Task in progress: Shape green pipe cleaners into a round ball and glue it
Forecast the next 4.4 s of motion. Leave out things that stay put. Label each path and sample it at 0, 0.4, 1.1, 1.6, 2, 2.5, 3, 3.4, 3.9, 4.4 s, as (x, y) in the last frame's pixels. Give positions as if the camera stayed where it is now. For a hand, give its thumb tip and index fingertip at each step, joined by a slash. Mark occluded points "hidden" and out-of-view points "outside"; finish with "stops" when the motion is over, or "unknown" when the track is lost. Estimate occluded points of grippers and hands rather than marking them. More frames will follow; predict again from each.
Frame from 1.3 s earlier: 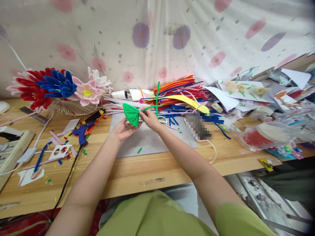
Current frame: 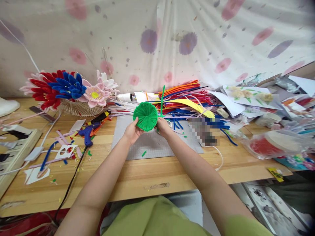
round green pipe cleaner piece: (146, 117) (149, 120) (151, 116) (148, 116) (148, 119) (146, 120) (141, 129) (140, 128) (140, 124) (140, 130)
left hand: (138, 117)/(144, 118) (144, 121)/(147, 119) (149, 124)/(149, 119) (145, 120)/(144, 120) (146, 123)/(144, 121) (147, 124)/(142, 123) (142, 126)/(142, 125) (138, 125)/(139, 118) (143, 120)/(138, 115) (147, 126)/(144, 122)
right hand: (151, 117)/(155, 123) (150, 116)/(148, 122) (150, 119)/(153, 114) (149, 119)/(150, 113) (147, 120)/(148, 115) (147, 119)/(147, 115) (150, 117)/(147, 118) (143, 125)/(143, 120) (165, 120)/(163, 117) (207, 124)/(204, 120)

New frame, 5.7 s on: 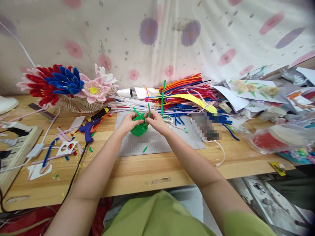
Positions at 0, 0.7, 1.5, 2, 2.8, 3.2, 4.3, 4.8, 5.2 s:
round green pipe cleaner piece: (139, 126) (138, 122) (139, 121) (144, 123) (142, 125) (139, 124) (140, 126) (138, 121) (135, 119)
left hand: (145, 121)/(143, 119) (142, 118)/(139, 114) (141, 118)/(139, 112) (146, 118)/(135, 104) (145, 117)/(143, 116) (139, 116)/(138, 114) (143, 116)/(140, 116) (137, 113)/(136, 113) (133, 112)/(132, 111)
right hand: (144, 119)/(145, 117) (142, 113)/(143, 116) (141, 118)/(143, 119) (140, 113)/(143, 116) (140, 107)/(143, 108) (142, 118)/(143, 119) (141, 118)/(144, 118) (148, 110)/(148, 106) (151, 111)/(148, 109)

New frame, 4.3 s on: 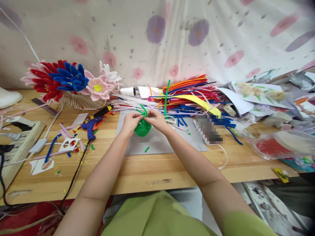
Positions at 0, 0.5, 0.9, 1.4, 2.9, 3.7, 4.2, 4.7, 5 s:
round green pipe cleaner piece: (143, 126) (141, 121) (138, 118) (137, 111) (141, 105) (143, 103) (140, 107) (144, 106) (143, 111)
left hand: (147, 115)/(143, 115) (140, 113)/(139, 112) (136, 111)/(135, 110) (140, 112)/(137, 107) (139, 106)/(138, 106) (142, 108)/(145, 104) (141, 111)/(138, 102) (141, 112)/(142, 101) (142, 115)/(142, 105)
right hand: (144, 118)/(148, 117) (152, 109)/(152, 106) (154, 110)/(151, 108) (140, 107)/(140, 110) (140, 105)/(142, 108) (144, 107)/(146, 107) (143, 112)/(144, 107) (145, 112)/(148, 109) (146, 110)/(144, 108)

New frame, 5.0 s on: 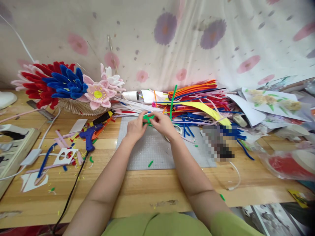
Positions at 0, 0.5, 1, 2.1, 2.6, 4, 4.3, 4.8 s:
round green pipe cleaner piece: (147, 119) (148, 122) (148, 122) (147, 124) (144, 127) (144, 127) (144, 127) (144, 123)
left hand: (147, 124)/(146, 112) (148, 125)/(145, 114) (147, 124)/(143, 113) (146, 119)/(144, 118) (144, 116)/(144, 118) (146, 116)/(145, 119) (148, 118)/(144, 119) (145, 118)/(134, 115)
right hand: (151, 119)/(149, 116) (152, 122)/(150, 123) (152, 122)/(148, 124) (148, 111)/(147, 111) (146, 115)/(144, 115) (144, 123)/(144, 123) (146, 124)/(146, 125) (146, 123)/(146, 122)

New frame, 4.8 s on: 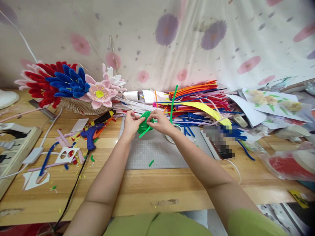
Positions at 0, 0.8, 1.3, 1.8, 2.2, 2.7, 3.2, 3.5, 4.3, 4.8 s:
round green pipe cleaner piece: (145, 123) (144, 122) (145, 121) (145, 122) (144, 119) (149, 125) (132, 133) (133, 135) (137, 137) (137, 137)
blue hot glue gun: (90, 135) (90, 135) (90, 135) (90, 135) (90, 135) (90, 135) (90, 135) (90, 135) (84, 127) (131, 133)
left hand: (146, 118)/(135, 115) (146, 118)/(137, 114) (145, 116)/(136, 113) (147, 121)/(138, 116) (140, 118)/(132, 113) (138, 122)/(128, 118) (126, 125)/(116, 126) (130, 127)/(123, 125) (90, 132)/(76, 130) (132, 129)/(128, 131)
right hand: (147, 123)/(147, 122) (146, 121)/(146, 121) (148, 121)/(146, 123) (147, 122)/(145, 123) (166, 118)/(166, 116) (187, 124)/(186, 122) (169, 128)/(168, 128) (155, 130)/(153, 130) (156, 135)/(153, 133) (140, 135)/(140, 133)

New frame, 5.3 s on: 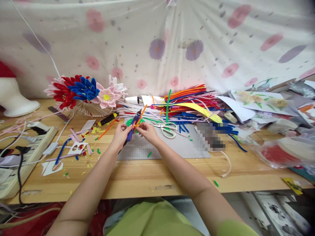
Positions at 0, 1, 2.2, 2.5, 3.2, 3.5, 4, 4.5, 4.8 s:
round green pipe cleaner piece: (133, 123) (133, 123) (133, 123) (133, 123) (141, 122) (144, 121) (138, 115) (146, 119) (138, 114)
blue hot glue gun: (133, 124) (104, 112) (173, 119) (169, 120) (167, 123) (168, 122) (168, 122) (170, 122) (165, 123)
orange pipe cleaner: (140, 117) (120, 141) (130, 142) (112, 137) (139, 134) stops
left hand: (134, 124)/(128, 126) (104, 113)/(95, 115) (125, 143)/(124, 144) (102, 132)/(103, 130) unknown
right hand: (136, 128)/(138, 129) (111, 134)/(120, 138) (170, 118)/(172, 118) (164, 121)/(166, 120) (164, 123)/(166, 121) (162, 124)/(165, 121) (165, 122)/(164, 122) (166, 121)/(166, 120) (162, 123)/(162, 127)

